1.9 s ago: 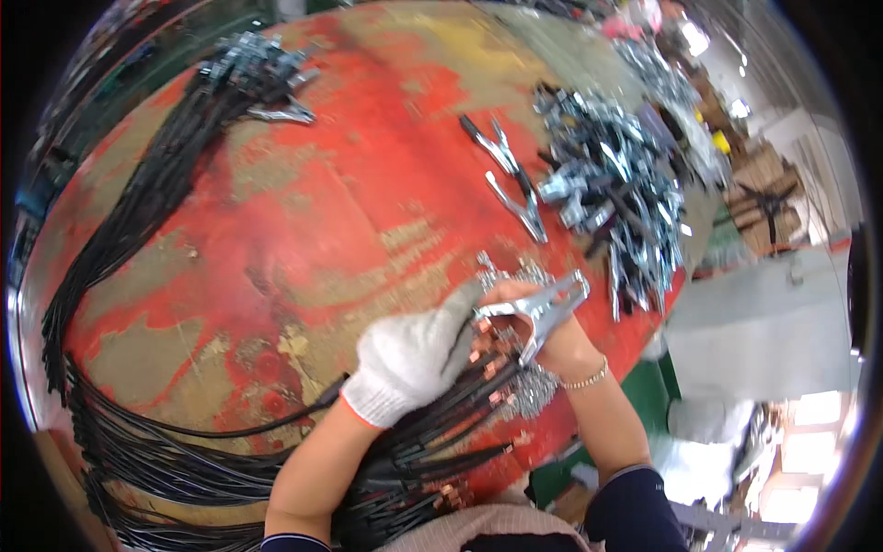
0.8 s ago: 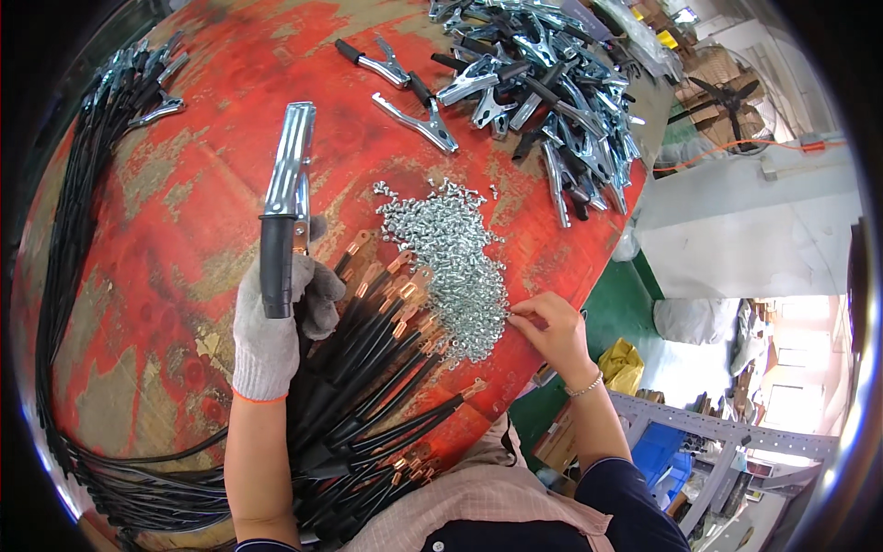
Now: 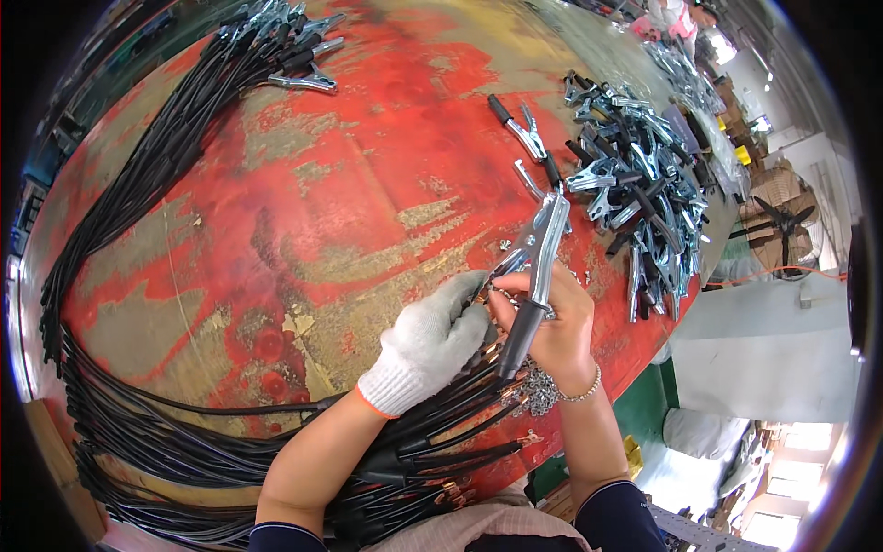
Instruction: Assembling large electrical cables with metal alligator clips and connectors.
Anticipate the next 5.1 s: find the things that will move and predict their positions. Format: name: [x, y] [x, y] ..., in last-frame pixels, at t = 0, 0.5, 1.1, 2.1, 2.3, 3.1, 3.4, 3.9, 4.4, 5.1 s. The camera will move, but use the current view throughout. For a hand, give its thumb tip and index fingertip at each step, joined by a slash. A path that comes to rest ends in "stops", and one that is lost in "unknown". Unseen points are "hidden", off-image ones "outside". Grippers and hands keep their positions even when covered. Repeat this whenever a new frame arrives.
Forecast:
metal alligator clamp with black grip: [538, 262] [536, 260] [527, 263] [477, 211] [419, 151] [415, 164] stops
metal alligator clamp with black grip: [520, 131] [520, 131] [520, 131] [520, 131] [517, 125] [598, 165] [636, 289] [629, 340] [611, 320] [592, 331]
black cable with copper lug: [255, 410] [254, 409] [252, 410] [241, 413] [221, 401] [263, 379] stops
black cable with copper lug: hidden hidden hidden hidden hidden hidden hidden hidden [255, 467] [280, 398]
left hand: [476, 314]/[478, 287] [473, 310]/[476, 284] [471, 308]/[476, 282] [439, 260]/[437, 237] [386, 200]/[367, 176] [461, 411]/[469, 380] [411, 467]/[414, 453] [467, 457]/[465, 440] [494, 317]/[473, 290] [499, 353]/[484, 350]
right hand: [495, 297]/[503, 283] [487, 298]/[498, 280] [498, 311]/[504, 294] [523, 230]/[528, 197] [523, 160]/[524, 131] [607, 192]/[602, 166] [638, 311]/[634, 277] [628, 363]/[626, 327] [613, 364]/[611, 326] [635, 336]/[599, 300]

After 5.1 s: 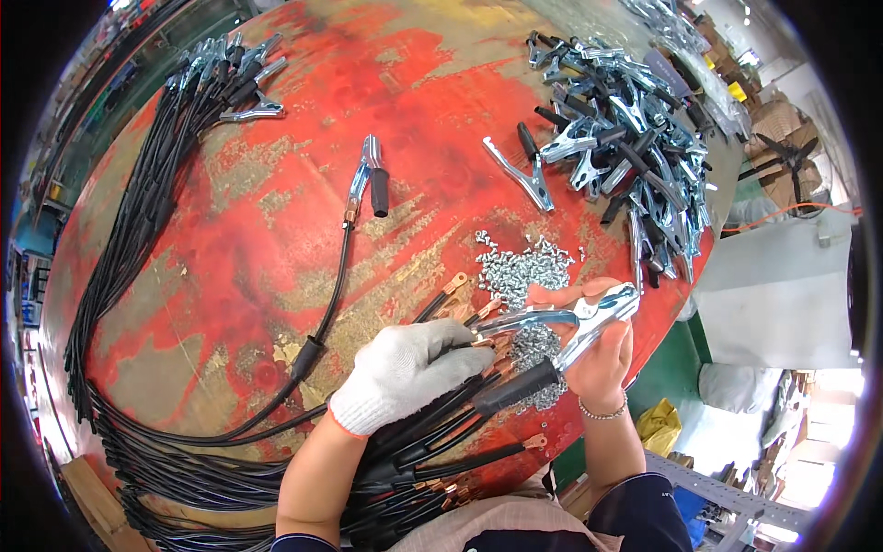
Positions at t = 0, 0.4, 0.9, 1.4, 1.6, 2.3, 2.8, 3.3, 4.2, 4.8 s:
metal alligator clamp with black grip: [573, 331] [568, 349] [568, 355] [565, 363] [544, 331] [465, 264] [528, 298] [470, 257] [450, 237] [448, 244]
left hand: [479, 360]/[466, 357] [479, 352]/[467, 354] [481, 350]/[470, 357] [486, 340]/[482, 324] [469, 340]/[469, 319] [439, 299]/[448, 292] [467, 330]/[463, 311] [423, 299]/[426, 265] [433, 302]/[440, 275] [435, 302]/[440, 275]
right hand: [627, 329]/[585, 288] [614, 347]/[570, 300] [617, 356]/[574, 301] [616, 365]/[578, 310] [630, 301]/[565, 254] [504, 238]/[502, 229] [488, 295]/[485, 292] [494, 245]/[497, 235] [459, 281]/[455, 265] [440, 287]/[442, 271]

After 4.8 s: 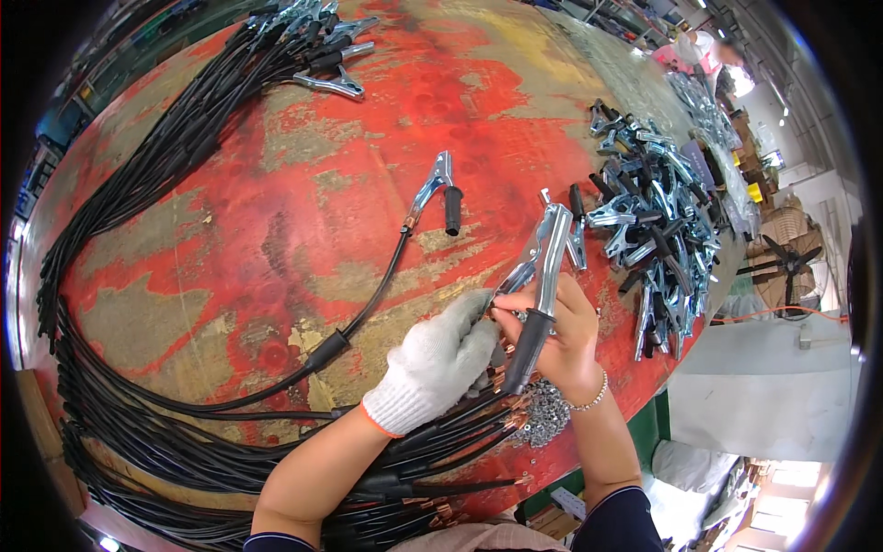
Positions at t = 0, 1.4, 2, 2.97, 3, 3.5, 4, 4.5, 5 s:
metal alligator clamp with black grip: [539, 280] [522, 272] [532, 275] [544, 274] [544, 274] [542, 278] [541, 277] [541, 276] [548, 283]
black cable with copper lug: [276, 415] [260, 420] [258, 420] [271, 418] stops
right hand: [496, 315]/[507, 301] [489, 310]/[501, 294] [496, 309]/[511, 294] [499, 309]/[510, 296] [500, 308]/[510, 296] [496, 315]/[503, 296] [512, 329]/[512, 302] stops

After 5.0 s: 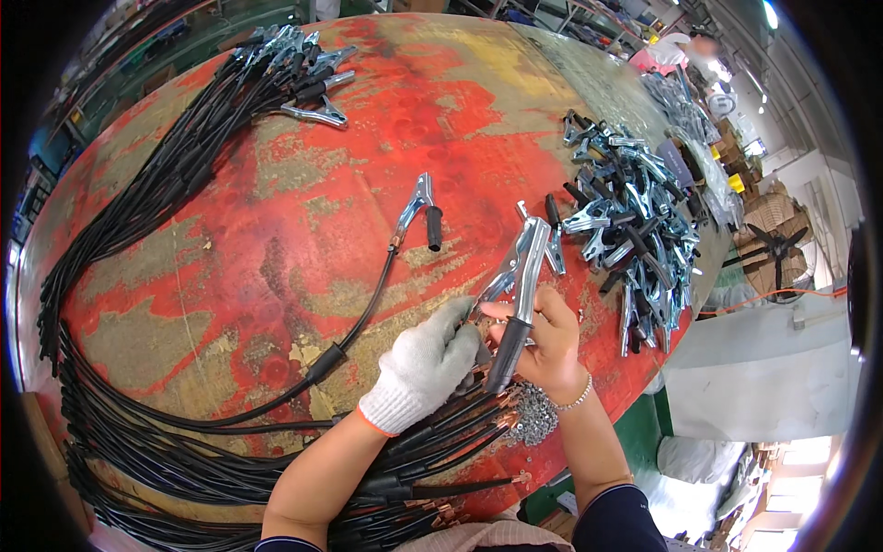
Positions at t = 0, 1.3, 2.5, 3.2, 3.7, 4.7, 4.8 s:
metal alligator clamp with black grip: [520, 286] [405, 209] stops
metal alligator clamp with black grip: [552, 239] [629, 295] [613, 383] [578, 379] [568, 357] [499, 283] [493, 281]
black cable with copper lug: [275, 428] [264, 405] stops
black cable with copper lug: hidden hidden hidden [269, 443] [279, 434] stops
left hand: [468, 330]/[470, 305] [466, 427]/[468, 407] [450, 420]/[448, 408] [483, 336]/[471, 343] [487, 369]/[472, 377] [473, 309]/[473, 314] [474, 314]/[473, 321]
right hand: [488, 332]/[486, 304] [627, 302]/[616, 274] [614, 409]/[585, 373] [608, 385]/[598, 352] [601, 357]/[581, 319] [545, 281]/[538, 271] [528, 282]/[527, 274]

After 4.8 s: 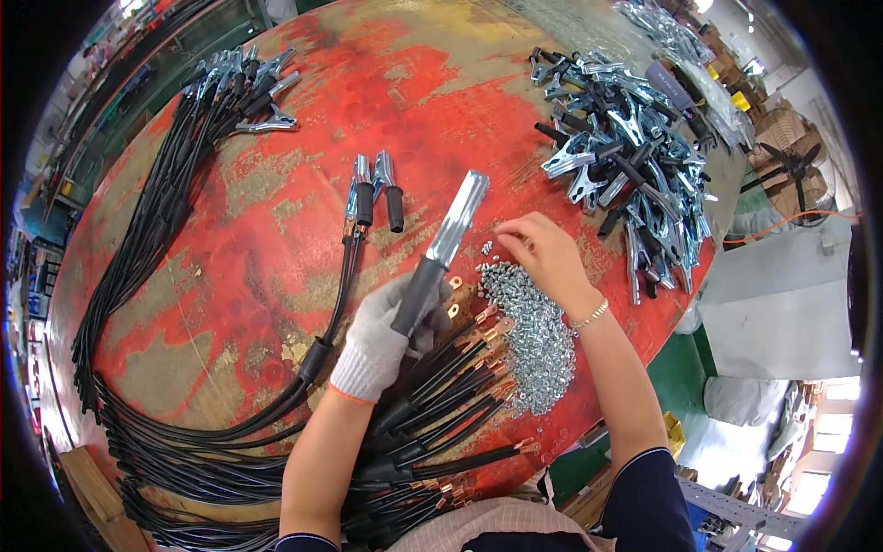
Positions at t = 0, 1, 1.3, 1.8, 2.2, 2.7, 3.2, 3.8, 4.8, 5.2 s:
metal alligator clamp with black grip: [441, 251] [523, 306] [544, 313] [413, 252] [457, 273] [499, 278] [498, 279] [491, 279] [488, 276] [392, 212]
left hand: [435, 289]/[442, 294] [457, 335]/[457, 325] [452, 342]/[462, 300] [421, 300]/[433, 288] [438, 305]/[446, 296] [446, 324]/[447, 295] [443, 328]/[447, 304] [440, 323]/[448, 298] [435, 323]/[440, 296] [364, 269]/[362, 245]
right hand: [505, 240]/[504, 232] [480, 311]/[477, 308] [526, 327]/[516, 316] [546, 434]/[547, 426] [545, 416]/[547, 411] [465, 307]/[466, 292] [455, 317]/[458, 301] [455, 314]/[462, 298] [469, 329]/[462, 306] [540, 231]/[542, 206]

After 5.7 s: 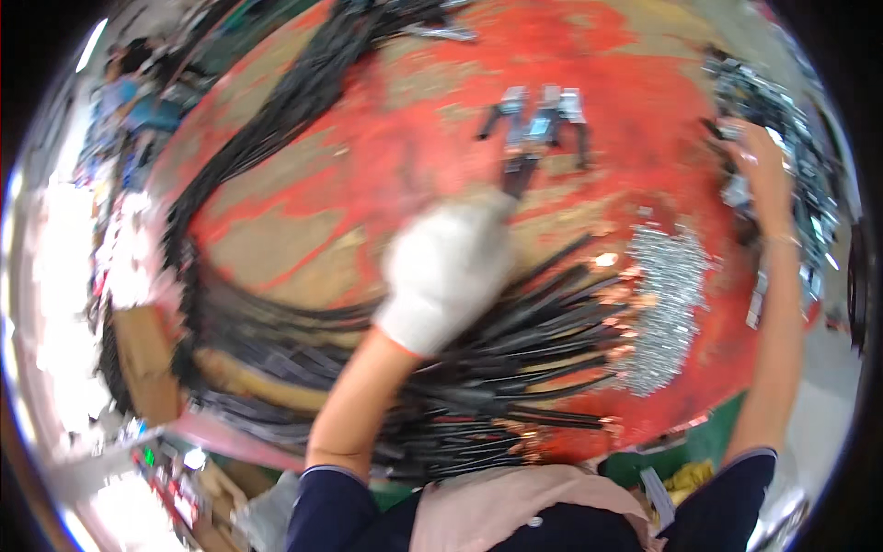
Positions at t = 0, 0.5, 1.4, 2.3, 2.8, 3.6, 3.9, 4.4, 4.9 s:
metal alligator clamp with black grip: hidden hidden [740, 365] [710, 293] [703, 306] [699, 309] [689, 275] [640, 224] [690, 270]
black cable with copper lug: hidden hidden hidden [395, 331] [398, 315] [401, 315] [389, 315] [392, 321] [396, 316]
left hand: [505, 234]/[501, 213] [535, 447]/[547, 432] [542, 443]/[555, 433] [627, 258]/[621, 268] [621, 283]/[611, 283] [624, 284]/[615, 280] [624, 253]/[627, 251] [604, 237]/[612, 240] [620, 267]/[622, 256]

